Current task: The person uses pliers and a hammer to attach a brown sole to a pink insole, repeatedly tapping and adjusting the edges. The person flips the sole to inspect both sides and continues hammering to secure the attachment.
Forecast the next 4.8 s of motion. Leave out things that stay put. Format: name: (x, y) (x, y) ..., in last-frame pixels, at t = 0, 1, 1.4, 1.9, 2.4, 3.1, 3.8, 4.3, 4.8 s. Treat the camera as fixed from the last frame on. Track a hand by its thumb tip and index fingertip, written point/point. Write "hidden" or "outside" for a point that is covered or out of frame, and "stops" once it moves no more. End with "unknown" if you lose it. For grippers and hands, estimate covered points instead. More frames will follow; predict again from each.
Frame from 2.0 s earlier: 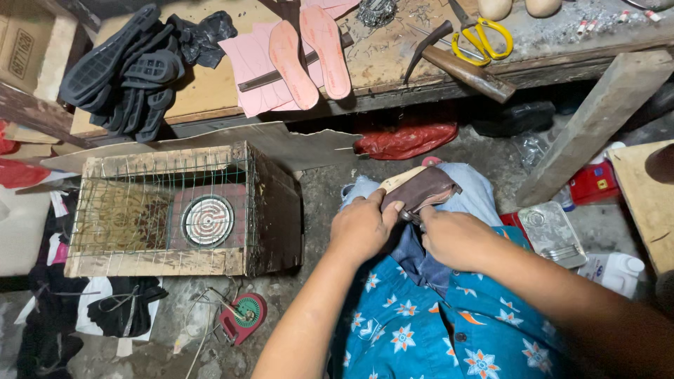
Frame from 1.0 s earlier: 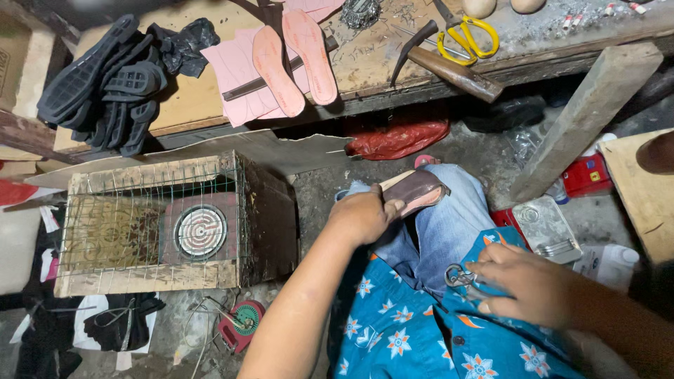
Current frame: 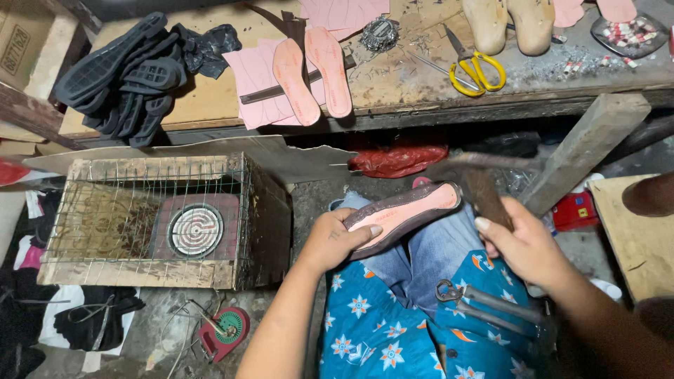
brown shoe on a wooden last: (402, 216) (404, 218) (416, 211) (408, 217) (408, 221) (398, 217) (395, 222) (377, 201) (378, 199)
wooden-handled hammer: (487, 198) (476, 237) (416, 235) (429, 229) (404, 234) (458, 210) (425, 219) (460, 125) (458, 70)
left hand: (376, 233)/(371, 228) (385, 238)/(376, 229) (383, 235)/(376, 225) (382, 236)/(373, 223) (375, 246)/(370, 233) (363, 243)/(363, 214) (364, 243)/(363, 214) (349, 229)/(352, 209) (346, 241)/(356, 217)
right hand: (480, 226)/(477, 210) (438, 250)/(438, 221) (425, 256)/(435, 235) (431, 258)/(433, 225) (420, 264)/(428, 245) (461, 241)/(461, 198) (438, 251)/(432, 209) (477, 158)/(476, 122) (461, 85)/(469, 66)

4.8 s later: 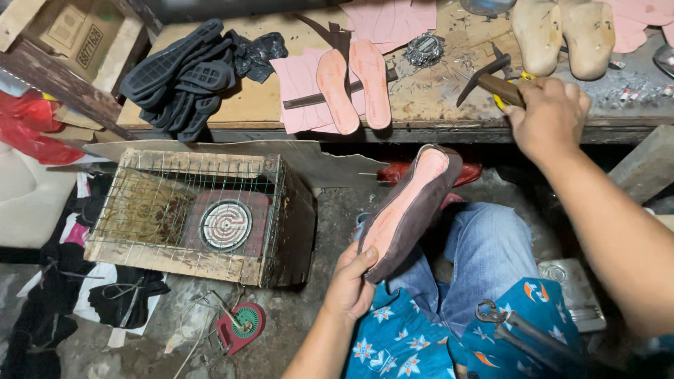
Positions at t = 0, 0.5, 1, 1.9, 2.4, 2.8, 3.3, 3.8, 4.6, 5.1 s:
brown shoe on a wooden last: (409, 213) (407, 238) (404, 242) (455, 262) (424, 252) (428, 272) (446, 288) (426, 266) (385, 258) (367, 209)
grey-handled pincer pliers: (527, 337) (527, 337) (527, 337) (527, 337) (527, 337) (527, 337) (527, 337) (520, 328) (514, 319) (397, 265)
wooden-handled hammer: (503, 89) (519, 99) stops
left hand: (372, 252)/(384, 229) (375, 218)/(433, 219) (366, 222)/(421, 221) (425, 229)/(477, 242) (392, 218)/(446, 232) (401, 245)/(452, 258) (419, 283)/(455, 287) (412, 257)/(403, 245) (353, 185)/(369, 199) (353, 156)/(365, 170)
right hand: (505, 105)/(515, 86) (459, 198)/(436, 200) (461, 199)/(441, 210) (567, 240)/(503, 196) (515, 222)/(474, 213) (475, 237)/(460, 219) (479, 267)/(452, 210) (456, 231)/(430, 218) (509, 339)/(512, 308) (400, 275)/(371, 258)

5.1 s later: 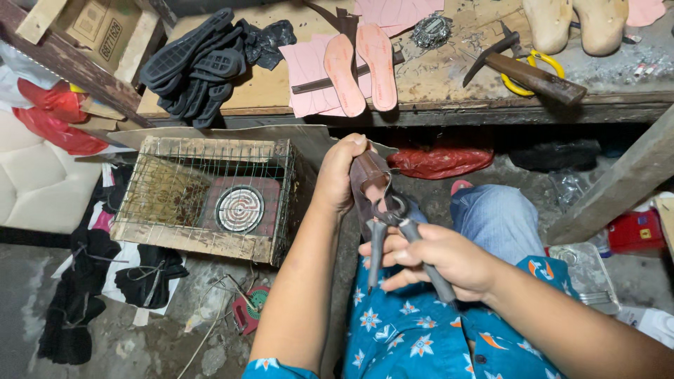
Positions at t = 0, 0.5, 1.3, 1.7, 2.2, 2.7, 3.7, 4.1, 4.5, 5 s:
brown shoe on a wooden last: (373, 189) (369, 183) (365, 183) (368, 182) (369, 183) (374, 188) (369, 198) (369, 209) (367, 215) (323, 189)
grey-handled pincer pliers: (402, 244) (394, 227) (388, 231) (393, 229) (395, 231) (401, 235) (401, 242) (424, 239) (434, 90) (423, 85)
left hand: (359, 137)/(371, 151) (355, 140)/(368, 152) (351, 143)/(365, 155) (354, 143)/(369, 156) (354, 145)/(369, 158) (361, 152)/(373, 164) (355, 157)/(368, 168) (341, 151)/(356, 160) (328, 215)/(371, 188) (346, 203)/(315, 187)
right hand: (404, 252)/(376, 237) (396, 213)/(360, 217) (383, 215)/(360, 213) (390, 207)/(365, 214) (392, 208)/(364, 217) (394, 209)/(367, 213) (382, 209)/(369, 218) (406, 213)/(406, 226) (416, 99)/(431, 87) (418, 106)/(432, 69)

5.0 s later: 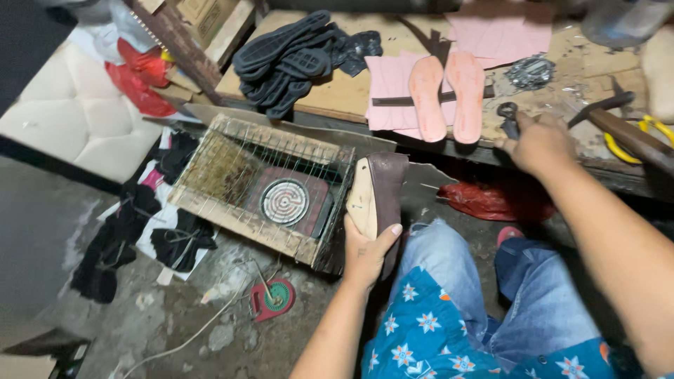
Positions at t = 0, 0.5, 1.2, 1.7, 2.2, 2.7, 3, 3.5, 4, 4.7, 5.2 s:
brown shoe on a wooden last: (377, 205) (237, 259) (278, 214) (279, 211) (279, 212) (284, 212) (275, 281) (379, 242) (437, 238) (463, 310) (430, 230)
grey-handled pincer pliers: (513, 126) (516, 134) (516, 134) (516, 134) (516, 134) (516, 134) (516, 134) (516, 134) (516, 134) (514, 133) (539, 101)
left hand: (399, 226)/(369, 201) (263, 258)/(221, 275) (286, 225)/(261, 230) (292, 224)/(258, 226) (282, 225)/(259, 226) (287, 225)/(260, 226) (281, 270)/(275, 274) (387, 278)/(378, 223) (448, 237)/(440, 198) (477, 342)/(462, 281) (424, 175)/(428, 182)
right hand: (492, 143)/(516, 109) (523, 195)/(530, 197) (583, 244)/(596, 243) (587, 258)/(600, 254) (580, 259)/(595, 253) (579, 268)/(594, 260) (580, 267)/(594, 256) (414, 307)/(418, 232) (445, 292)/(457, 233) (505, 164)/(527, 145) (568, 116)/(557, 118)

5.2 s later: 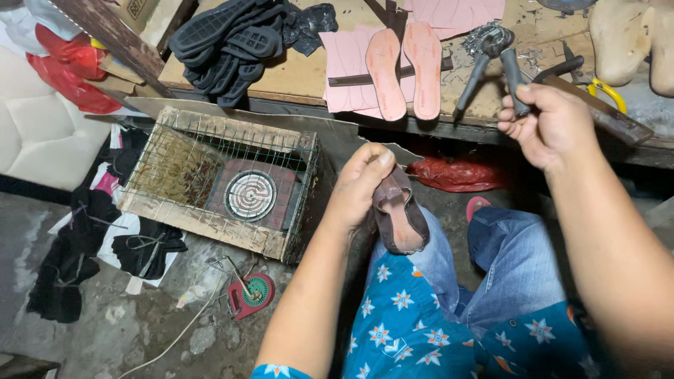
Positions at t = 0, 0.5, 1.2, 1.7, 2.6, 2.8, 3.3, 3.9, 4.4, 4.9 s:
brown shoe on a wooden last: (398, 211) (399, 214) (422, 222) (424, 218) (404, 221) (414, 225) (399, 230) stops
grey-handled pincer pliers: (495, 69) (485, 193) (464, 267) (451, 244) (436, 249) (448, 248) (427, 249) (422, 254) (422, 250) (416, 254)
left hand: (388, 155)/(393, 162) (386, 157)/(390, 166) (425, 191)/(418, 194) (420, 188)/(415, 179) (398, 223)/(405, 187) (408, 230)/(414, 191) (391, 226)/(396, 200) (388, 237)/(395, 212) (389, 232)/(396, 208) (386, 233)/(390, 210)
right hand: (524, 84)/(514, 87) (469, 207)/(450, 181) (450, 286)/(459, 248) (446, 264)/(461, 249) (427, 273)/(422, 227) (444, 273)/(443, 233) (430, 264)/(424, 230) (417, 273)/(421, 241) (414, 274)/(404, 233) (409, 267)/(414, 238)

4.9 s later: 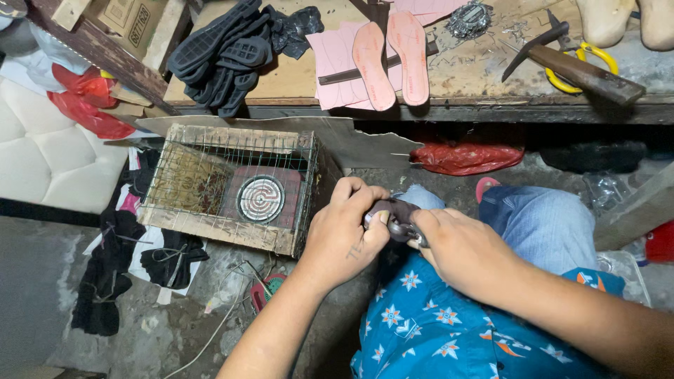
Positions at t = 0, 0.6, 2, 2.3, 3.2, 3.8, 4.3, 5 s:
brown shoe on a wooden last: (394, 217) (392, 216) (393, 218) (386, 218) (456, 204) (463, 205) stops
grey-handled pincer pliers: (413, 235) (413, 236) (407, 263) (392, 245) (440, 244) (438, 243) (442, 247) (456, 271)
left hand: (384, 218)/(387, 196) (384, 222)/(385, 197) (377, 227)/(373, 201) (370, 225)/(363, 202) (413, 235)/(411, 206) (417, 231)/(413, 207) (418, 234)/(412, 207) (417, 231)/(417, 204)
right hand: (412, 250)/(416, 222) (409, 256)/(411, 228) (395, 261)/(399, 266) (386, 261)/(402, 244) (466, 251)/(462, 238) (458, 261)/(461, 249) (459, 263)/(463, 252) (440, 266)/(435, 270)

